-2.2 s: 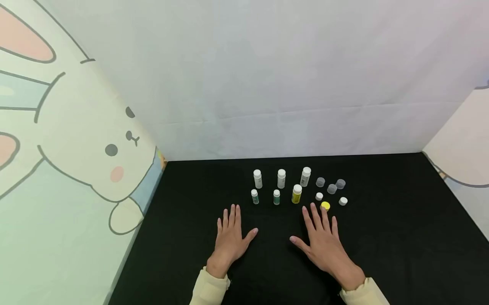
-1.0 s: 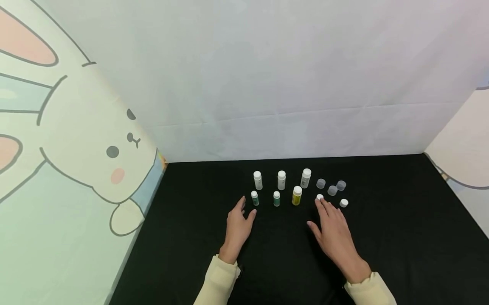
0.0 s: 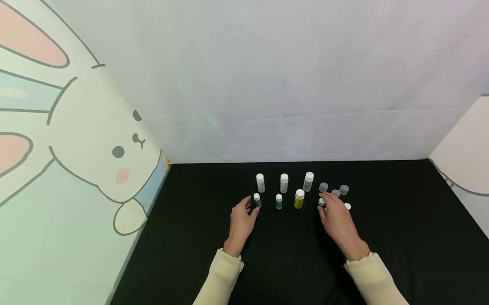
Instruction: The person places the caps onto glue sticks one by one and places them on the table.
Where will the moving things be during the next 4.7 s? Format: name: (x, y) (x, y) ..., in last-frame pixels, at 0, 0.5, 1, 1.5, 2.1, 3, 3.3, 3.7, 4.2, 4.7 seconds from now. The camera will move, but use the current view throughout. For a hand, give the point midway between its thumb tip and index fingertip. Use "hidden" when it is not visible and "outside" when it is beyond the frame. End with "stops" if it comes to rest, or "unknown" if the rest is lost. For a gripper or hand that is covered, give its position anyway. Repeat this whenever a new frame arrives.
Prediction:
green glue stick: (258, 201) (258, 201) (257, 200) (257, 201) (256, 202) (255, 206) (256, 207) (256, 208) (257, 210) (259, 212)
white glue stick cap: (322, 202) (322, 202) (322, 202) (320, 202) (320, 200) (314, 204) (311, 204) (307, 205) (302, 207) (297, 210)
left hand: (255, 203) (256, 202) (257, 201) (259, 202) (258, 204) (258, 208) (258, 210) (258, 210) (259, 212) (262, 215)
right hand: (321, 203) (323, 201) (322, 201) (322, 202) (322, 199) (317, 203) (314, 204) (310, 205) (305, 208) (299, 211)

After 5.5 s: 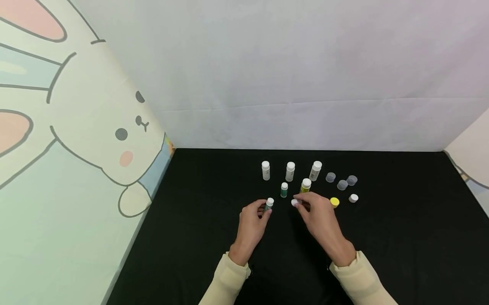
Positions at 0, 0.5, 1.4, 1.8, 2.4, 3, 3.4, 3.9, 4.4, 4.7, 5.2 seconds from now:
green glue stick: (268, 206) (270, 208) (271, 211) (272, 213) (269, 216) stops
white glue stick cap: (295, 202) (288, 203) (280, 204) (279, 206) (278, 209) (277, 211) stops
left hand: (272, 208) (274, 210) (276, 213) (277, 214) (277, 216) (276, 216) stops
right hand: (296, 203) (290, 204) (282, 207) (280, 207) (279, 209) (277, 212) stops

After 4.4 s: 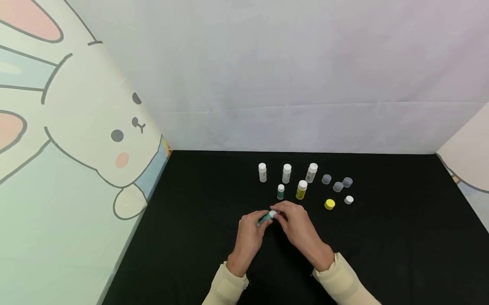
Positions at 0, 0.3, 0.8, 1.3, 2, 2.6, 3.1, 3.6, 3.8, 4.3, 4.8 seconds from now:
green glue stick: (265, 219) (265, 218) (264, 219) (264, 219) (263, 220) (261, 220) (248, 221) (237, 220) (234, 219) (229, 221) (225, 222)
white glue stick cap: (273, 213) (273, 213) (271, 215) (272, 215) (271, 216) (267, 215) (254, 214) (242, 212) (239, 210) (232, 210) (226, 211)
left hand: (273, 220) (272, 220) (271, 220) (272, 221) (271, 221) (267, 221) (255, 220) (243, 219) (240, 218) (231, 219) (227, 223)
right hand: (273, 214) (273, 215) (271, 215) (271, 216) (270, 216) (266, 215) (252, 213) (240, 211) (237, 210) (229, 209) (223, 212)

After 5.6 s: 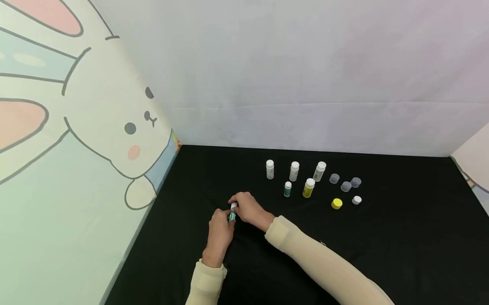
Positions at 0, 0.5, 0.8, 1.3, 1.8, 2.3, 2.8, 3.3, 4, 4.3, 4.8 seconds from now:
left hand: (232, 218) (233, 220) (233, 218) (239, 206) (249, 204) (261, 203) (272, 201) (277, 198) (281, 193) (283, 192) (286, 190)
right hand: (230, 207) (230, 207) (231, 205) (239, 205) (252, 202) (286, 193) (311, 188) (330, 187) (343, 189) (349, 191) (361, 194)

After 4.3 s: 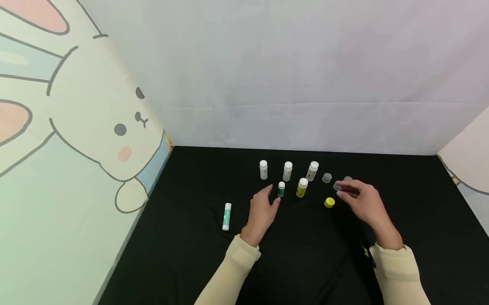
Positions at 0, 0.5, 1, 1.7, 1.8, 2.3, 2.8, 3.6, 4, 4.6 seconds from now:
green glue stick: (281, 190) (281, 190) (281, 190) (281, 189) (281, 189) (281, 190) (280, 192) (281, 195) (282, 196) (282, 199)
white glue stick cap: (348, 199) (348, 199) (349, 199) (348, 199) (348, 199) (348, 199) (348, 199) (348, 198) (346, 200) (335, 200)
left hand: (277, 193) (280, 190) (282, 188) (286, 189) (286, 189) (286, 191) (285, 194) (287, 196) (288, 198) (287, 201)
right hand: (341, 190) (352, 193) (354, 198) (352, 200) (352, 200) (351, 200) (351, 200) (353, 199) (349, 200) (338, 200)

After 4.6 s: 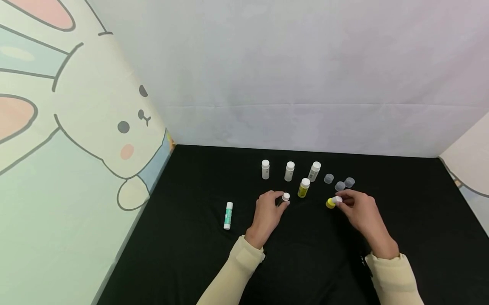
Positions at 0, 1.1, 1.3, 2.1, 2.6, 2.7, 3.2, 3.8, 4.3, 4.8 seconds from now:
green glue stick: (284, 199) (285, 205) (285, 205) (285, 206) (285, 207) (285, 207) (286, 208) stops
white glue stick cap: (337, 200) (310, 197) (307, 196) (299, 199) (296, 200) (297, 200) (295, 202) (295, 206) stops
left hand: (289, 201) (292, 206) (293, 207) (293, 208) (293, 208) (293, 208) (295, 209) stops
right hand: (340, 200) (312, 198) (309, 198) (300, 200) (298, 201) (298, 202) (297, 205) (295, 208) stops

